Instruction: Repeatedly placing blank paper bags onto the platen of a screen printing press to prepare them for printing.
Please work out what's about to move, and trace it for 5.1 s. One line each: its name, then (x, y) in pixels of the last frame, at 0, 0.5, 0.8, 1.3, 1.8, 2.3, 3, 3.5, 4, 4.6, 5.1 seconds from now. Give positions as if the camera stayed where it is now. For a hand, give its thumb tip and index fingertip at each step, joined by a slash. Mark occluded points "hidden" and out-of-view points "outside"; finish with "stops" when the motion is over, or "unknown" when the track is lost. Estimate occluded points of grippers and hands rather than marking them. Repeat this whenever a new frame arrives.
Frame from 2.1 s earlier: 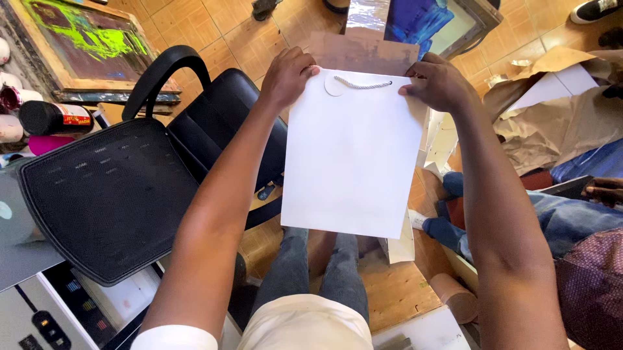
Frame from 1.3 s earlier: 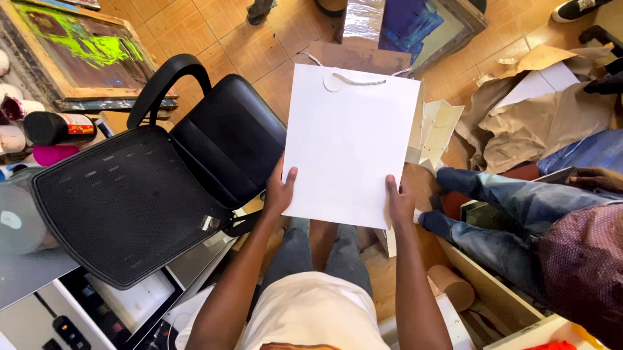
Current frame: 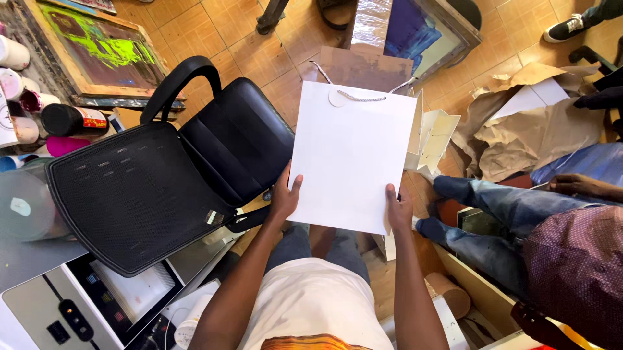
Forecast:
blank white paper bag: (351, 157) (351, 157) (352, 156) (354, 161) (354, 162) (358, 161) (360, 142) stops
left hand: (300, 173)/(291, 160) (350, 162)/(341, 136) (351, 165)/(341, 133) (351, 150)/(337, 122) (345, 131)/(325, 104) (313, 168)/(301, 152) (314, 145)/(304, 133) (322, 152)/(301, 135) stops
right hand: (391, 185)/(391, 186) (341, 171)/(340, 146) (347, 170)/(357, 138) (351, 152)/(369, 125) (361, 147)/(381, 123) (397, 175)/(409, 167) (403, 155)/(411, 145) (396, 154)/(410, 145) (391, 153)/(409, 147) stops

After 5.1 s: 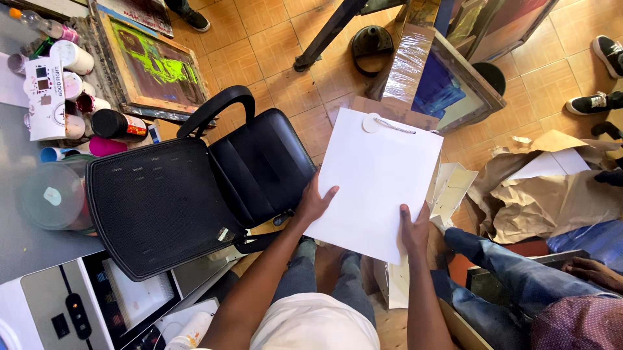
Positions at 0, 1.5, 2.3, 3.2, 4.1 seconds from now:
blank white paper bag: (375, 184) (382, 182) (387, 171) stops
left hand: (338, 185)/(321, 167) (346, 185)/(327, 168) (349, 171)/(330, 154) stops
right hand: (406, 200)/(424, 198) (415, 196)/(432, 191) (417, 183)/(436, 179) stops

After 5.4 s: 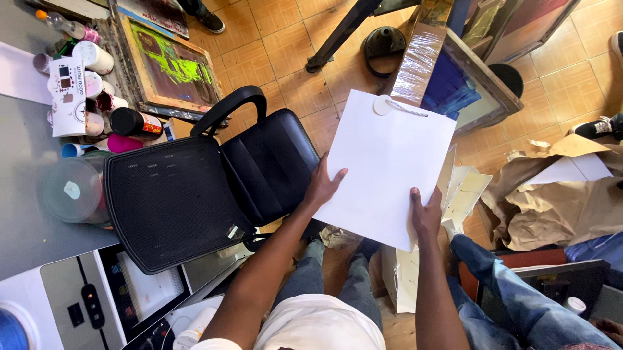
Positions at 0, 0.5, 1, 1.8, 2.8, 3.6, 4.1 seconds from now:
blank white paper bag: (386, 167) (373, 160) (348, 152) (262, 101) hidden hidden hidden
blank white paper bag: hidden hidden hidden (378, 173) (381, 196) (396, 279) (418, 318)
rotating screen printing press platen arms: (412, 80) (396, 70) (375, 57) hidden (401, 95) stops
left hand: (346, 167)/(328, 152) (339, 164)/(326, 144) (351, 161)/(345, 132) (332, 185)/(319, 162) (351, 242)/(351, 233) (349, 272)/(348, 272) (386, 268)/(371, 264)
right hand: (417, 186)/(435, 185) (399, 187)/(427, 181) (345, 168)/(361, 140) (340, 236)/(343, 226) (375, 215)/(370, 210) (407, 309)/(398, 300) (413, 254)/(410, 254)

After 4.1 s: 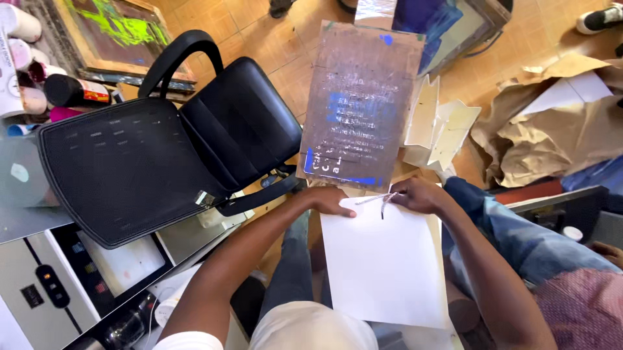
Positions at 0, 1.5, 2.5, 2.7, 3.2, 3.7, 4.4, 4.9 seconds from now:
blank white paper bag: (385, 262) (319, 133) (332, 107) (333, 105) (335, 105) (330, 103) (336, 109) (334, 107)
left hand: (359, 216)/(346, 214) (276, 99)/(257, 77) (280, 111)/(279, 100) (283, 112)/(281, 104) (284, 112)/(282, 106) (323, 134)/(319, 110) (341, 74)/(326, 42) (335, 139)/(326, 106)
right hand: (388, 198)/(385, 198) (399, 120)/(404, 122) (385, 127)/(385, 131) (388, 124)/(385, 129) (398, 122)/(387, 133) (319, 145)/(320, 119) (342, 78)/(362, 47) (323, 157)/(336, 128)

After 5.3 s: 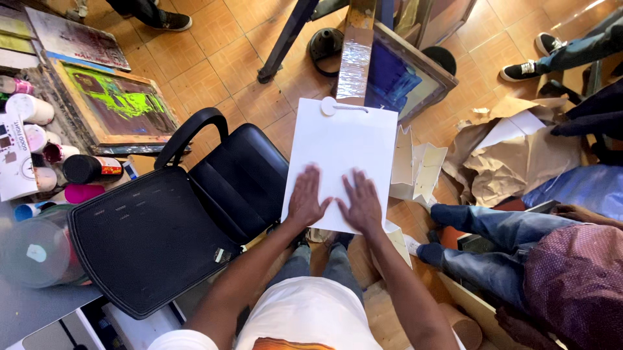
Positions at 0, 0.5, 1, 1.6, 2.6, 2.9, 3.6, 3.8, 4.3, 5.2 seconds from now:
blank white paper bag: (340, 164) (340, 163) (339, 167) (336, 168) (334, 168) (334, 168) (336, 169) (337, 167) (334, 169) (280, 152)
rotating screen printing press platen arms: (352, 76) (352, 76) (352, 76) (352, 76) (352, 76) (352, 76) (352, 76) (352, 76) (352, 76) (321, 52)
left hand: (333, 198)/(319, 171) (336, 195)/(330, 168) (300, 225)/(281, 203) (353, 232)/(350, 236) (325, 215)/(325, 214) (327, 216)/(328, 215) (336, 210)/(337, 209) (329, 198)/(329, 197) (329, 173)/(318, 150) (289, 178)/(266, 158)
right hand: (334, 199)/(342, 175) (333, 205)/(342, 183) (401, 230)/(410, 217) (405, 242)/(409, 239) (381, 242)/(385, 241) (383, 244)/(387, 243) (384, 237)/(388, 235) (394, 217)/(392, 216) (330, 187)/(335, 162) (292, 220)/(300, 194)

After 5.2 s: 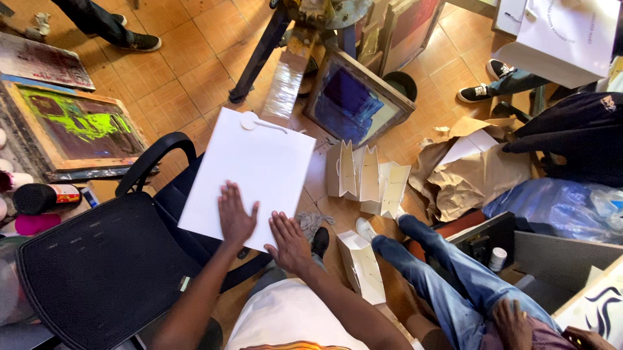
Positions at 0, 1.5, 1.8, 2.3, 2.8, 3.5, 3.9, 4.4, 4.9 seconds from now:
blank white paper bag: (248, 179) (108, 47) hidden hidden hidden hidden hidden hidden hidden
white paper bag with printed lettering: (565, 37) (565, 37) (391, 194) (340, 197) (334, 194) (332, 194) (333, 194) stops
rotating screen printing press platen arms: (284, 86) (391, 73) (369, 92) (339, 101) (336, 96) stops
left hand: (258, 202)/(235, 183) (331, 226)/(328, 209) (366, 224)/(361, 203) (307, 209)/(297, 190) (311, 175)/(301, 155) (333, 164)/(324, 145) (325, 163)/(312, 142) (320, 168)/(309, 147) (321, 251)/(294, 215)
right hand: (262, 246)/(269, 219) (371, 264)/(366, 260) (403, 237)/(396, 232) (377, 204)/(384, 189) (373, 169)/(380, 154) (324, 167)/(326, 145) (342, 162)/(351, 142) (352, 167)/(361, 149) (350, 242)/(373, 217)

